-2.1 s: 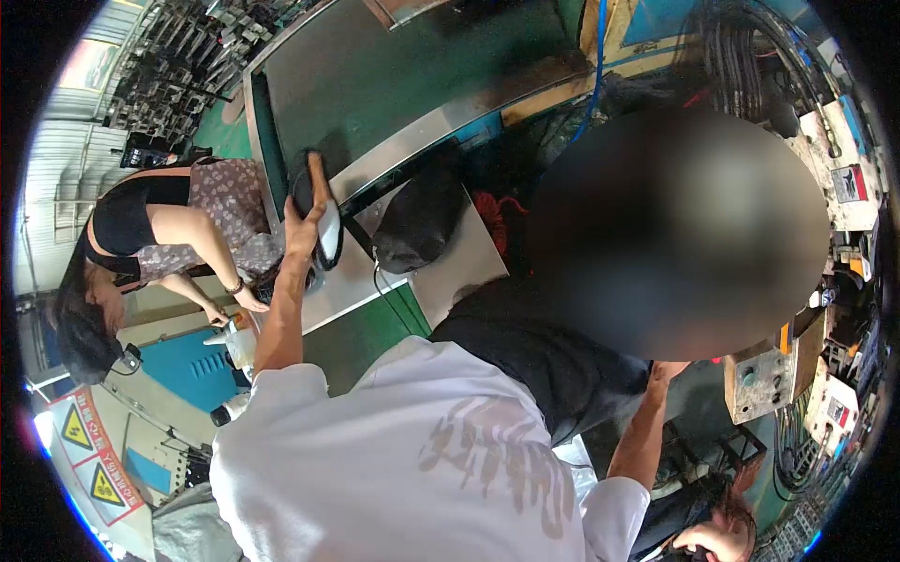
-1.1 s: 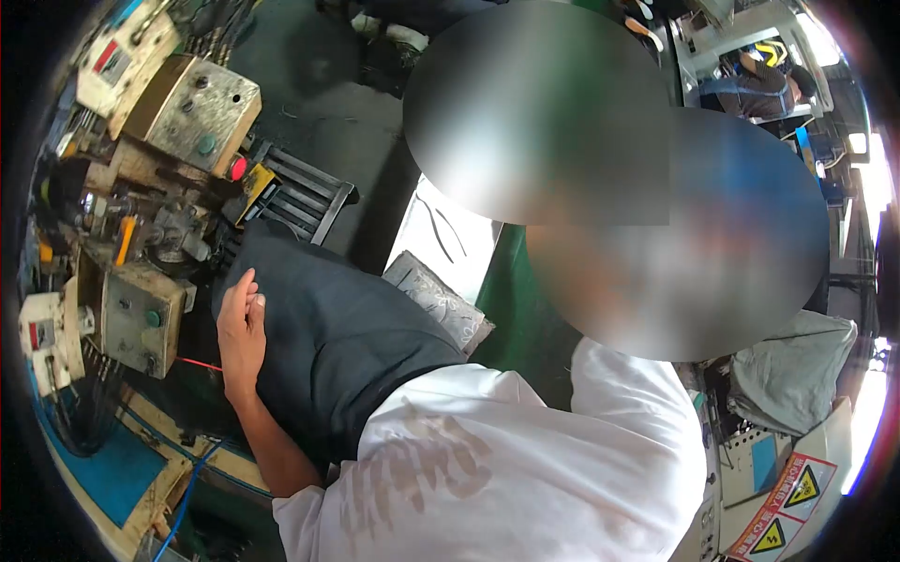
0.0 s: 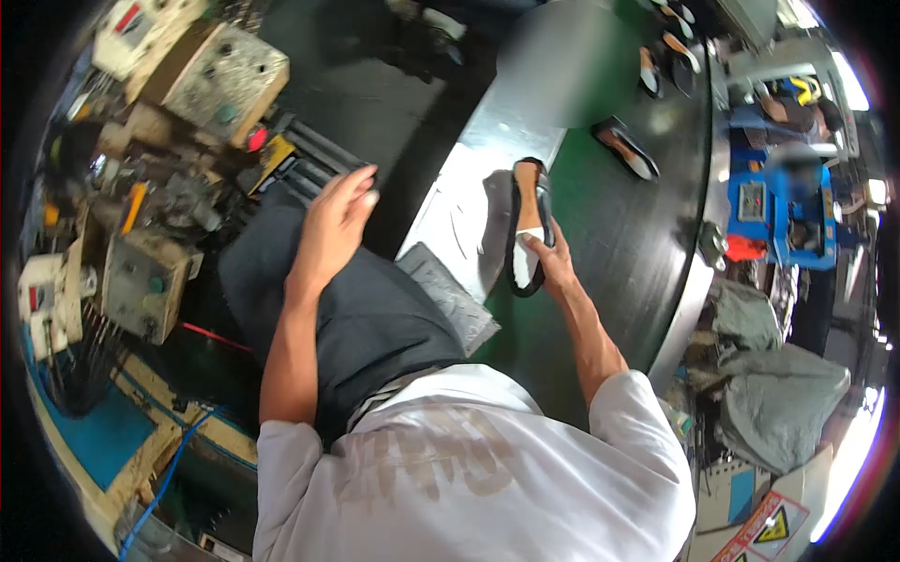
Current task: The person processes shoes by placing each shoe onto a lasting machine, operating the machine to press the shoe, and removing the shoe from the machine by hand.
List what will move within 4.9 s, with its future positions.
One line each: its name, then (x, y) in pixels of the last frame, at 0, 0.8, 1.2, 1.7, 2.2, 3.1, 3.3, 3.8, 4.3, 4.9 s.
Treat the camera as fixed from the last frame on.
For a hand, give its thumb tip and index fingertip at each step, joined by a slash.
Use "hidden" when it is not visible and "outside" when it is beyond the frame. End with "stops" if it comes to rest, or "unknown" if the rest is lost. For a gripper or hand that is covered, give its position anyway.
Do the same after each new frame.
black shoe with tan and white sole: (527, 228) (265, 277) (171, 233) (84, 173) (87, 190) (57, 158) stops
black shoe with tan and white sole: (626, 149) (626, 149) (626, 149) (626, 149) (626, 149) (626, 149) (626, 149) (626, 149) (626, 149) (607, 190)
left hand: (368, 197)/(372, 169) (216, 270)/(218, 262) (212, 229)/(209, 221) (224, 273)/(215, 270) (223, 269)/(218, 266) (222, 269)/(220, 266) (222, 269)/(220, 267) (225, 273)/(222, 270) (202, 305)/(197, 303) (215, 308)/(208, 297)
right hand: (525, 238)/(543, 220) (320, 313)/(275, 302) (222, 292)/(173, 270) (107, 220)/(80, 199) (116, 245)/(81, 219) (67, 198)/(48, 171) (66, 200)/(47, 173) (398, 197)/(391, 173) (634, 218)/(651, 194) (590, 201)/(625, 190)

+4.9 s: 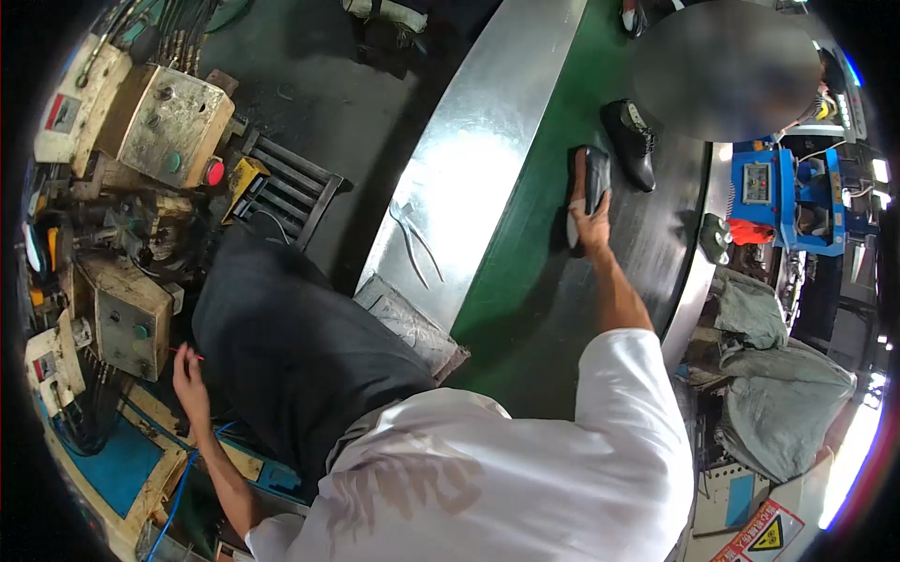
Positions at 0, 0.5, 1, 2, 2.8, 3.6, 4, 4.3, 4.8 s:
black shoe with tan and white sole: (34, 247) (34, 247) hidden hidden (77, 254) (168, 450) (153, 424) (148, 395) (134, 403)
black shoe with tan and white sole: (588, 197) (325, 291) (213, 371) (214, 351) (79, 280) (54, 292) (39, 267) (36, 259) hidden
left hand: (190, 356)/(185, 345) (240, 258)/(231, 222) (179, 340)/(183, 340) (189, 327)/(187, 311) (51, 271)/(63, 250) (182, 462)/(177, 431) (167, 437)/(162, 407) (164, 411)/(163, 383) (159, 416)/(140, 394)
right hand: (571, 207)/(612, 191) (344, 315)/(363, 253) (283, 388)/(232, 381) (279, 384)/(233, 380) (138, 310)/(96, 290) (91, 318)/(61, 302) (67, 293)/(44, 276) unknown

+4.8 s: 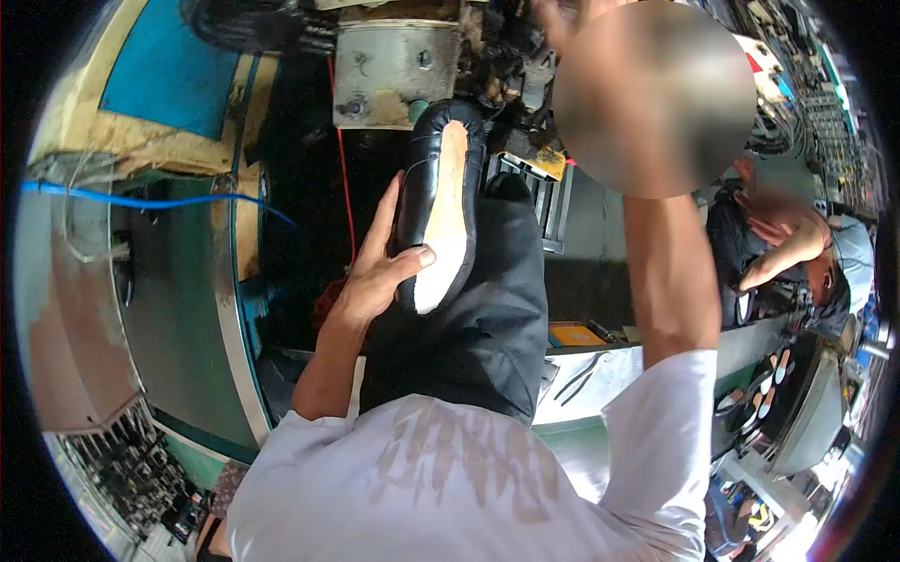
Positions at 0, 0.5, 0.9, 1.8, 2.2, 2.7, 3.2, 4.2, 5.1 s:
black shoe with tan and white sole: (440, 208) (277, 334) (271, 453) hidden hidden hidden hidden hidden hidden
black shoe with tan and white sole: hidden hidden hidden outside outside outside outside outside (502, 113)
black shoe with tan and white sole: (655, 452) (655, 452) (655, 452) (655, 452) (636, 453) (616, 454) (596, 390) (524, 306) (631, 40)
left hand: (429, 255)/(402, 173) (281, 349)/(253, 321) (266, 451)/(255, 452) (512, 293)/(534, 273) (457, 291)/(465, 276) (522, 309)/(530, 299) (626, 346)/(645, 319) (514, 239)/(511, 231) (416, 104)/(469, 82)
right hand: (533, 9)/outside (371, 268)/(372, 233) (417, 258)/(412, 246) (616, 419)/(633, 419) (639, 456)/(646, 471) (622, 450)/(617, 461) (624, 390)/(602, 362) (503, 373)/(507, 341) (600, 105)/(623, 45)

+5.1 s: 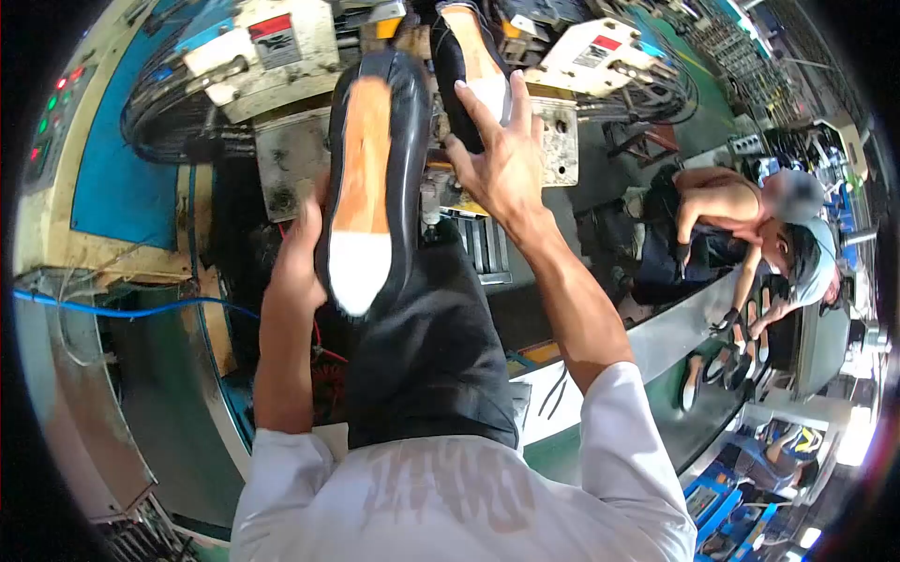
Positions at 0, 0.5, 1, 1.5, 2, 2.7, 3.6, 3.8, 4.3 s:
black shoe with tan and white sole: (370, 185) (324, 358) (350, 352) (375, 293) (302, 337) (285, 526) hidden hidden hidden
black shoe with tan and white sole: (471, 77) (455, 89) (453, 63) (442, 11) (430, 4) (452, 33) stops
left hand: (303, 201)/(347, 165) (299, 366)/(320, 338) (328, 363)/(337, 327) (353, 308)/(361, 280) (307, 369)/(296, 311) (285, 520)/(279, 527) (363, 312)/(367, 285) (482, 326)/(498, 307) (388, 334)/(390, 321)
right hand: (460, 145)/(462, 87) (430, 146)/(438, 93) (412, 123)/(432, 73) (404, 45)/(426, 2) (412, 71)/(410, 18) (426, 267)/(425, 241) (535, 356)/(536, 346) (605, 419)/(614, 416) (666, 403)/(686, 404)

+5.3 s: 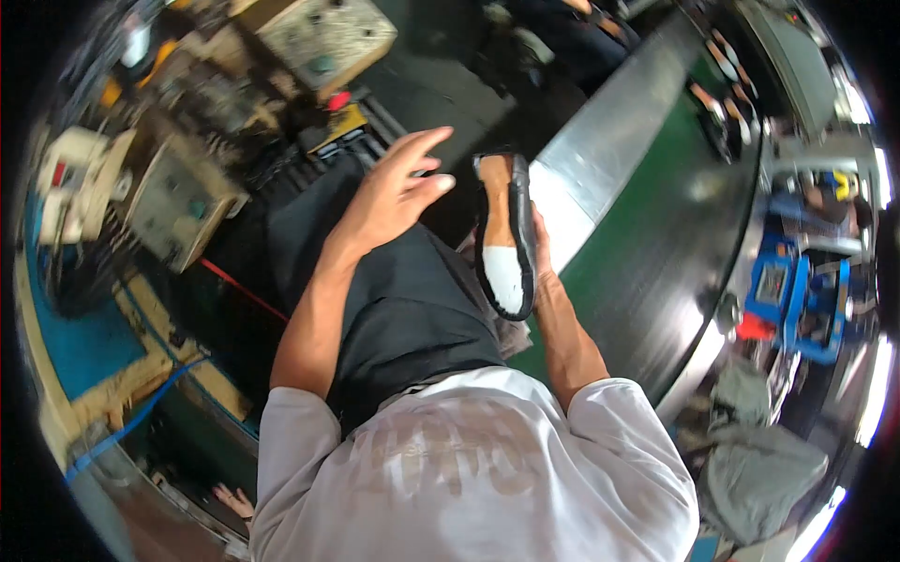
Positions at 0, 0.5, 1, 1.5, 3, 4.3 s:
black shoe with tan and white sole: (135, 45) (135, 45) (135, 45) (135, 45) (181, 302) (209, 383)
black shoe with tan and white sole: (503, 235) (341, 250) (336, 237) (348, 216) (143, 67) (144, 41)
left hand: (442, 177)/(446, 135) (286, 213)/(287, 226) (294, 203)/(300, 213) (250, 183)/(260, 201) (207, 318)/(201, 292) (246, 369)/(202, 355)
right hand: (536, 203)/(491, 203) (384, 305)/(338, 271) (392, 297)/(347, 280) (390, 284)/(351, 252) (160, 106)/(133, 88) (179, 315)/(185, 289)

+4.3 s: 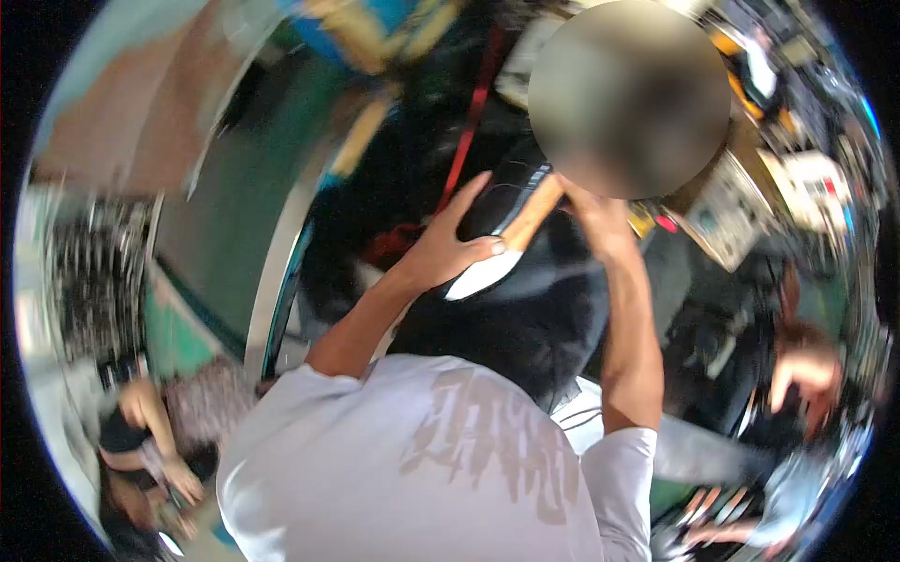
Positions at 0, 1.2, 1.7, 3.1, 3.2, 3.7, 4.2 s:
black shoe with tan and white sole: (503, 228) (286, 374) hidden hidden hidden hidden hidden
black shoe with tan and white sole: (757, 67) (757, 67) (757, 67) (757, 67) (757, 67) (757, 67) (725, 131)
left hand: (499, 250)/(486, 175) (245, 318)/(232, 313) outside outside outside (724, 83)/(709, 99) (745, 145)/(740, 103)
right hand: (556, 166)/(560, 152) (599, 225)/(609, 219) (609, 231)/(616, 228) (608, 230)/(612, 232) (609, 230)/(612, 231) (615, 229)/(616, 232) (619, 233)/(623, 231)

